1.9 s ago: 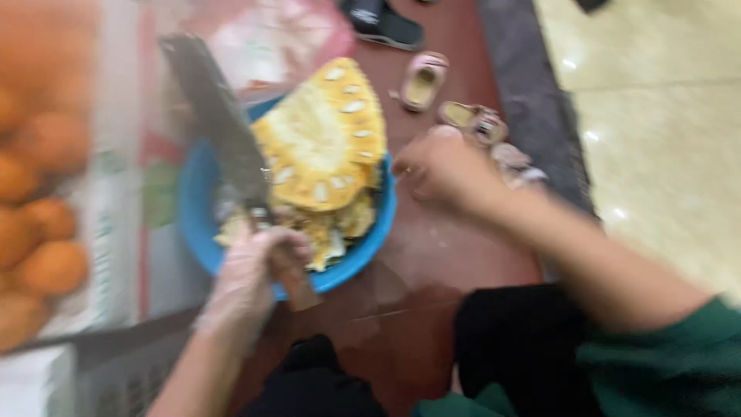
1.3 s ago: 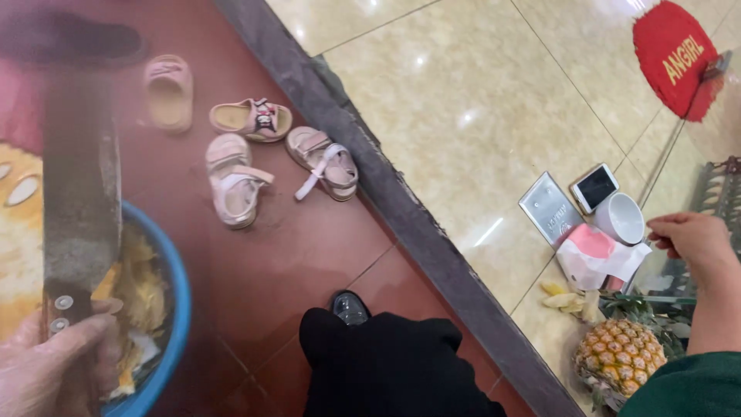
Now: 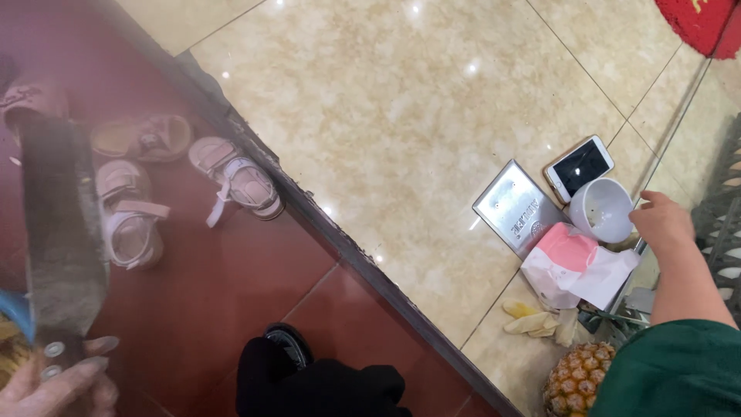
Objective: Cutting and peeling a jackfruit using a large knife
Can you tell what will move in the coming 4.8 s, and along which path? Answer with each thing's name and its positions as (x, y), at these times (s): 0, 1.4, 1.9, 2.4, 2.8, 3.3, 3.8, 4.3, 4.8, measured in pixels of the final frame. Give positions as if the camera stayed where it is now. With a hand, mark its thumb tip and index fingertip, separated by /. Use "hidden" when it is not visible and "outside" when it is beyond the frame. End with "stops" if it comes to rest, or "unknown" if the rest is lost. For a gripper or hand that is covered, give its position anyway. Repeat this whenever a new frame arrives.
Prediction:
large knife with wooden handle: (65, 278) outside outside outside outside outside outside outside outside
small grey wiping pad: hidden hidden hidden (248, 141) (13, 301) outside outside outside outside
left hand: (99, 364)/(113, 342) (34, 394)/(22, 395) outside outside outside outside outside outside outside

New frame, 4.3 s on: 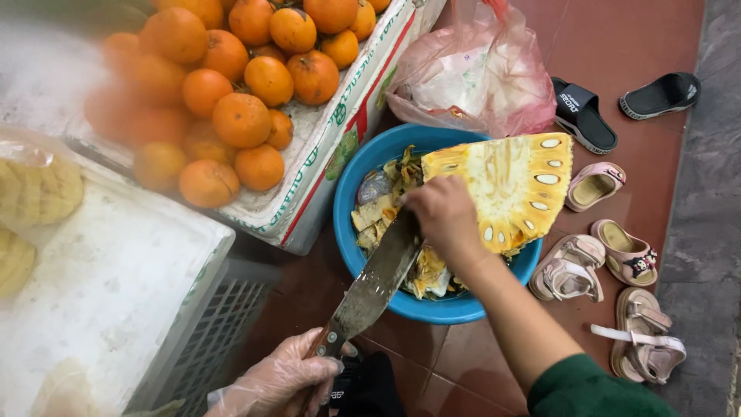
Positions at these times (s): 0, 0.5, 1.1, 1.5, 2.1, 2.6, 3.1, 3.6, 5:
large knife with wooden handle: (367, 295) (354, 281) (359, 288) (353, 244) (351, 268) (347, 271) (347, 283) (351, 277) (359, 253)
small grey wiping pad: (404, 199) (409, 198) (417, 187) (338, 274) hidden hidden (386, 202) hidden hidden
left hand: (339, 369)/(352, 351) (330, 345)/(345, 339) (332, 360)/(344, 346) (323, 322)/(312, 296) (331, 325)/(319, 292) (318, 343)/(306, 308) (319, 352)/(304, 316) (326, 345)/(312, 307) (329, 334)/(312, 301)
right hand: (403, 198)/(408, 199) (414, 195)/(418, 197) (416, 190)/(422, 188) (342, 274)/(343, 274) (353, 244)/(350, 248) (384, 214)/(389, 222) (384, 199)/(392, 205) (373, 231)/(372, 237) (319, 299)/(316, 295)

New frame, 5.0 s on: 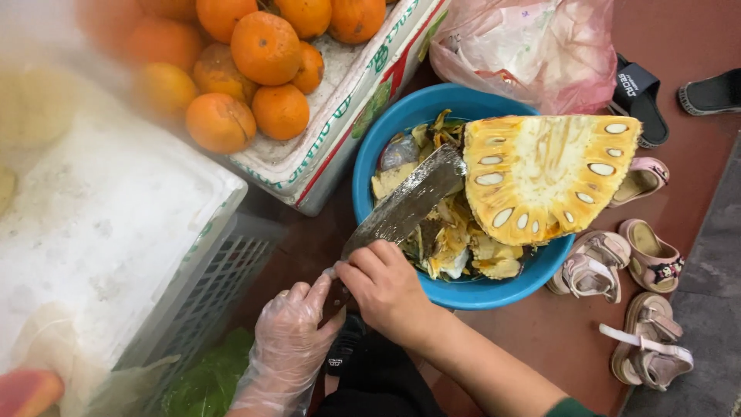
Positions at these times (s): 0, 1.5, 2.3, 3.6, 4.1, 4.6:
large knife with wooden handle: (384, 225) (428, 172) hidden (411, 203) (381, 192) (361, 184)
left hand: (343, 306)/(329, 269) (392, 277)/(366, 279) (486, 264)/(471, 249) (379, 279)/(364, 244) (354, 267)/(338, 245) (339, 240)/(328, 214)
right hand: (342, 273)/(338, 268) outside outside unknown

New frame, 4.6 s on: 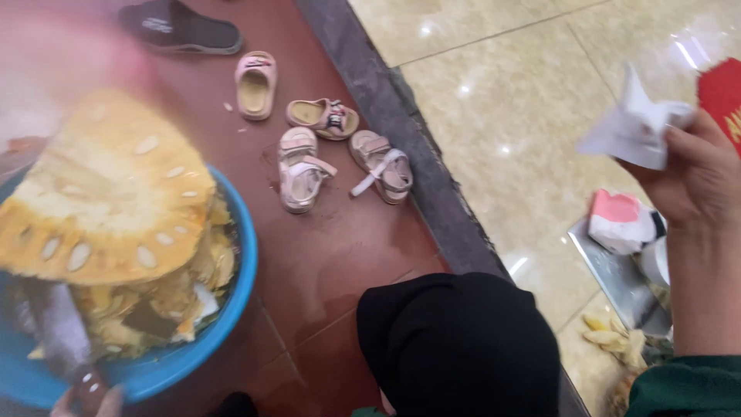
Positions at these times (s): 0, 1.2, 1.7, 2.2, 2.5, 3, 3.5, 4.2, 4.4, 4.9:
large knife with wooden handle: (64, 336) outside outside outside outside outside outside outside outside outside
white paper tissue: (634, 127) outside outside outside outside outside outside (136, 344) (137, 335) (171, 326)
left hand: (121, 387)/(82, 386) outside outside outside outside outside outside (54, 388)/(51, 382) (75, 386)/(63, 383) (129, 389)/(65, 394)
right hand: (661, 139)/(673, 126) (51, 299)/(52, 306) (153, 260)/(145, 246) (179, 302)/(153, 275) outside outside (160, 349)/(180, 349) (220, 294)/(220, 286) (220, 284)/(210, 281) (223, 300)/(206, 298)

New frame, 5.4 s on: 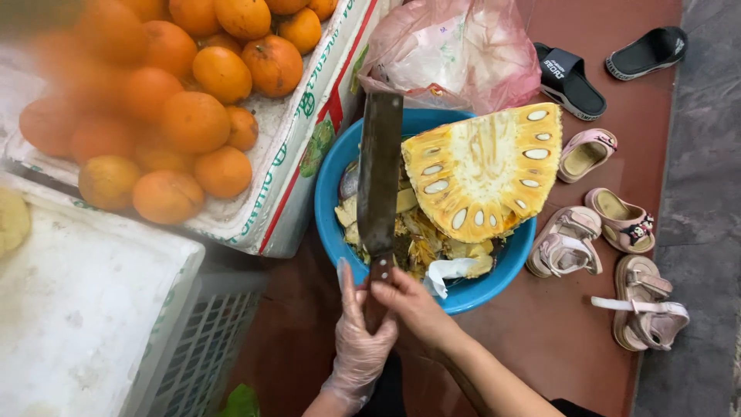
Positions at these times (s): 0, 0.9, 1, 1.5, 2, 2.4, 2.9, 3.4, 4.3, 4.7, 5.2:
large knife with wooden handle: (377, 214) (608, 72) (621, 75) (598, 80) (500, 199) (501, 219) (591, 197) (489, 160) (472, 156) (476, 161) (484, 176)
jackfruit wedge: (486, 168) (483, 170) (482, 169) (455, 182) (443, 179) (440, 183) (440, 183) (440, 183) (445, 183) (446, 189) (454, 193)
left hand: (394, 310)/(342, 266) (405, 116)/(432, 134) (401, 119)/(435, 135) (402, 154)/(379, 165) (365, 155)/(388, 154) (433, 287)/(448, 274) (439, 278)/(443, 284) (396, 222)/(385, 227) (407, 148)/(363, 114) (427, 157)/(408, 117) (422, 186)/(418, 127)
right hand: (376, 288)/(366, 281) (573, 159)/(575, 143) (576, 163)/(578, 146) (535, 185)/(542, 167) (471, 291)/(472, 271) (464, 313)/(455, 288) (521, 291)/(530, 280) (489, 256)/(504, 209) (492, 261)/(488, 208) (502, 272)/(495, 218) (519, 288)/(509, 231)

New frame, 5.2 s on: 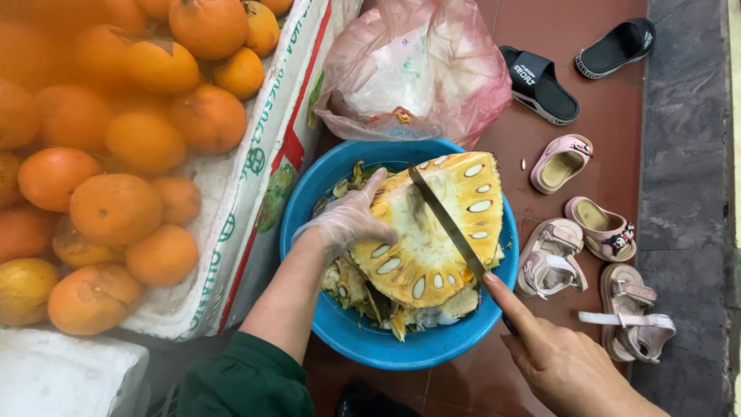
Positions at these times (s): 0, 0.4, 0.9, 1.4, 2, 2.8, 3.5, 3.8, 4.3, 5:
large knife with wooden handle: (459, 241) (437, 219) (440, 226) (474, 262) (492, 281) (494, 308) (483, 305) (484, 297) (477, 293) (474, 311)
jackfruit wedge: (431, 228) (426, 221) (429, 231) (468, 238) (473, 266) (467, 272) (456, 265) (453, 264) (450, 263) (440, 258)
left hand: (393, 242)/(384, 167) (387, 234)/(379, 165) (415, 213)/(374, 168) (462, 248)/(437, 146) (465, 300)/(442, 196) (452, 297)/(431, 199) (449, 279)/(429, 191) (446, 272)/(420, 192) (439, 264)/(399, 185) (402, 232)/(370, 174)
right hand: (507, 343)/(491, 277) (474, 286)/(451, 231) (458, 278)/(446, 225) (470, 315)/(483, 268) (520, 371)/(508, 304) (516, 382)/(519, 316) (492, 340)/(501, 345) (496, 332)/(506, 337) (483, 329)/(496, 328) (497, 373)/(515, 375)

